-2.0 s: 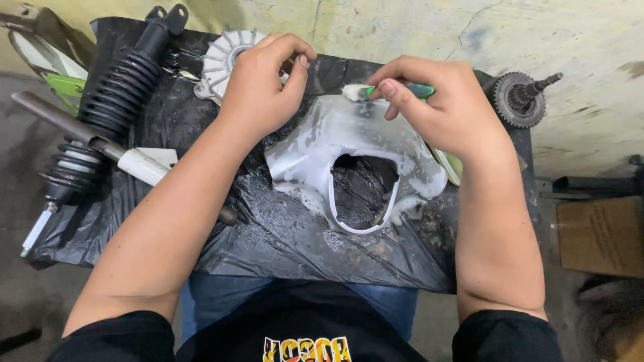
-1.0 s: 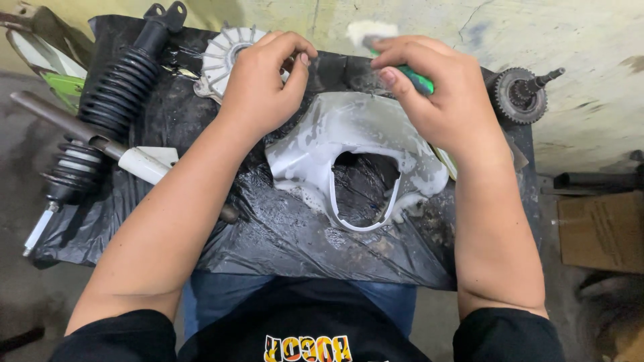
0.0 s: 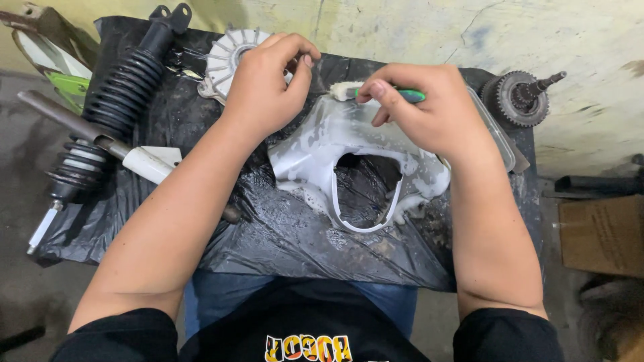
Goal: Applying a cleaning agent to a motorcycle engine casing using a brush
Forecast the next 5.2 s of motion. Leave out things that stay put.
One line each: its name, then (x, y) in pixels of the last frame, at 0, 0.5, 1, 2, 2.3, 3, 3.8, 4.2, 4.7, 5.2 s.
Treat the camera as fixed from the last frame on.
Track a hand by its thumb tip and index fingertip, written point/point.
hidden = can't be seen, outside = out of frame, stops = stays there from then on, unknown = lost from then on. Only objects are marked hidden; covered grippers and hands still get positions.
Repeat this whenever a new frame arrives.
green and grey handled paintbrush: (376, 93) (430, 118) (436, 97) (416, 89) (432, 114) (368, 95) (432, 78) (365, 84) (425, 88) (448, 106)
left hand: (305, 61)/(316, 60) (306, 61)/(317, 61) (306, 63)/(318, 63) (312, 66)/(323, 66) (312, 66)/(323, 66) (309, 67)/(322, 65) (309, 64)/(321, 65) (309, 60)/(322, 61) (314, 68)/(324, 66) (329, 87)/(335, 78)
right hand: (373, 85)/(367, 102) (430, 56)/(405, 89) (459, 18)/(425, 64) (421, 39)/(398, 76) (425, 45)/(420, 97) (388, 56)/(371, 70) (430, 31)/(427, 51) (377, 57)/(366, 61) (415, 48)/(421, 66) (444, 65)/(443, 76)

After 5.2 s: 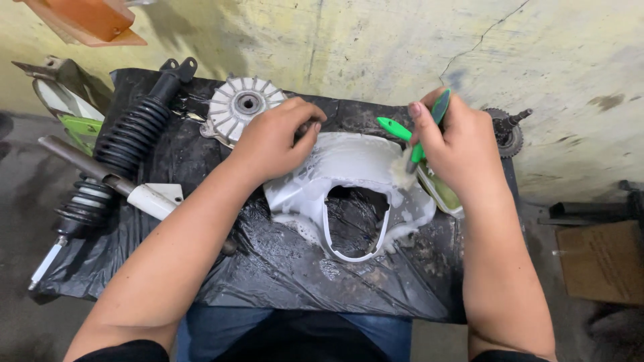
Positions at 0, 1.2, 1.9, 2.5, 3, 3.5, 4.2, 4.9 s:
green and grey handled paintbrush: (422, 143) (450, 159) (458, 273) (451, 266) (447, 138) (443, 134) stops
left hand: (316, 129)/(322, 120) (324, 139)/(329, 129) (321, 128)/(326, 120) (319, 125)/(324, 117) (319, 127)/(323, 117) (318, 128)/(322, 117) (318, 129)/(321, 118) (320, 135)/(325, 124)
right hand: (415, 109)/(416, 117) (436, 159)/(435, 148) (466, 295)/(438, 283) (459, 305)/(431, 275) (446, 124)/(438, 128) (438, 124)/(430, 130) (433, 129)/(428, 134) (438, 129)/(428, 135)

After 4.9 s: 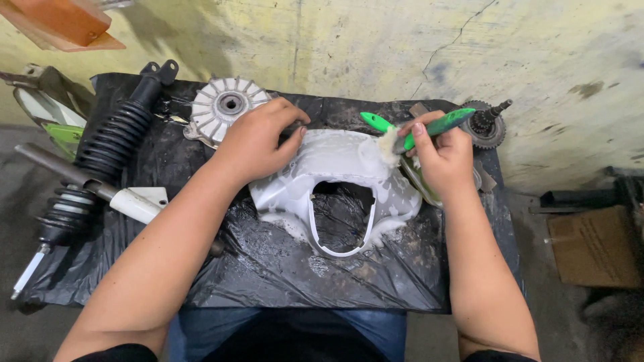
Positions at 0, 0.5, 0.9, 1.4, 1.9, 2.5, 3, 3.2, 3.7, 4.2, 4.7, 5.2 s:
right hand: (419, 124)/(409, 130) (419, 127)/(408, 133) (414, 129)/(403, 140) (426, 122)/(415, 138) (411, 126)/(404, 140) (419, 126)/(408, 145) (416, 126)/(407, 137) (419, 122)/(407, 139) (416, 122)/(407, 135) (419, 124)/(408, 139) stops

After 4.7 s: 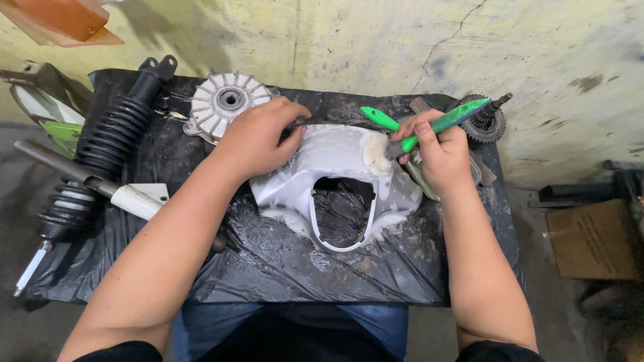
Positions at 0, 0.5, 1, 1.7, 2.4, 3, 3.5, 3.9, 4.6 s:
green and grey handled paintbrush: (423, 135) (425, 133) (426, 133) (426, 135) (421, 132) (400, 135) (431, 136) (421, 151) (416, 161)
right hand: (420, 118)/(407, 137) (417, 120)/(411, 134) (421, 118)/(408, 134) (421, 121)/(409, 138) (411, 121)/(405, 131) (389, 127)/(388, 127) (432, 119)/(417, 137) (411, 137)/(416, 155) (398, 151)/(415, 169)

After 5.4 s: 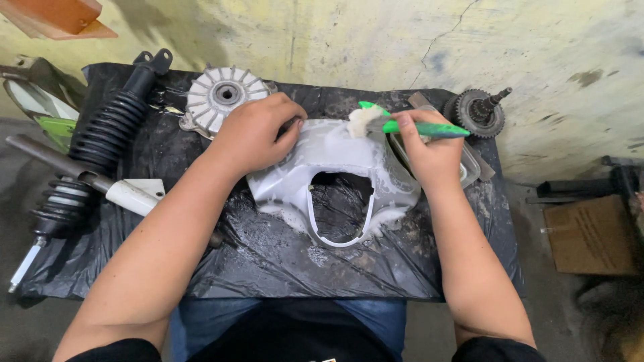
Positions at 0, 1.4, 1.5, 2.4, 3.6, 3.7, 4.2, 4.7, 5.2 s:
green and grey handled paintbrush: (404, 127) (429, 145) (431, 138) (429, 129) (415, 130) (416, 137) (416, 139) (415, 129) (427, 140)
right hand: (402, 115)/(395, 119) (440, 110)/(423, 136) (445, 105)/(422, 129) (445, 107)/(426, 123) (410, 116)/(412, 128) (413, 123)/(418, 140) (412, 123)/(419, 141) (414, 116)/(412, 128) (422, 118)/(416, 141)

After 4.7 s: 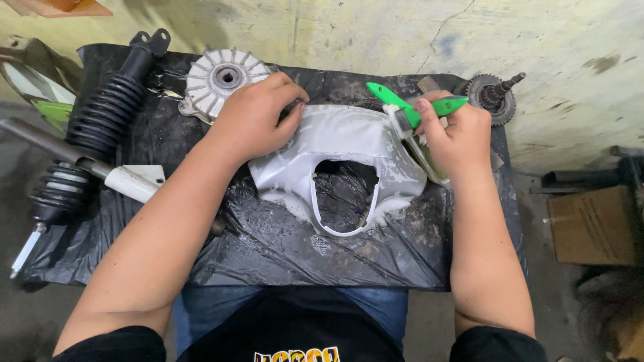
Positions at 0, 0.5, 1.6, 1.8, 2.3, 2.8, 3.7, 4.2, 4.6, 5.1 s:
green and grey handled paintbrush: (423, 115) (435, 126) (422, 124) (426, 111) (338, 152) (355, 158) (284, 129) (278, 127) (359, 104) (413, 122)
left hand: (300, 109)/(303, 101) (301, 110)/(303, 102) (301, 110)/(303, 103) (299, 110)/(303, 101) (278, 75)/(279, 38) (278, 80)/(281, 46) (241, 45)/(267, 42) (249, 54)/(273, 45) (295, 88)/(300, 76) (306, 112)/(312, 105)
right hand: (422, 101)/(419, 113) (430, 104)/(424, 128) (437, 106)/(420, 118) (433, 100)/(422, 105) (339, 169)/(326, 158) (348, 146)/(345, 170) (262, 128)/(276, 139) (266, 108)/(266, 130) (345, 78)/(346, 106) (403, 90)/(408, 121)

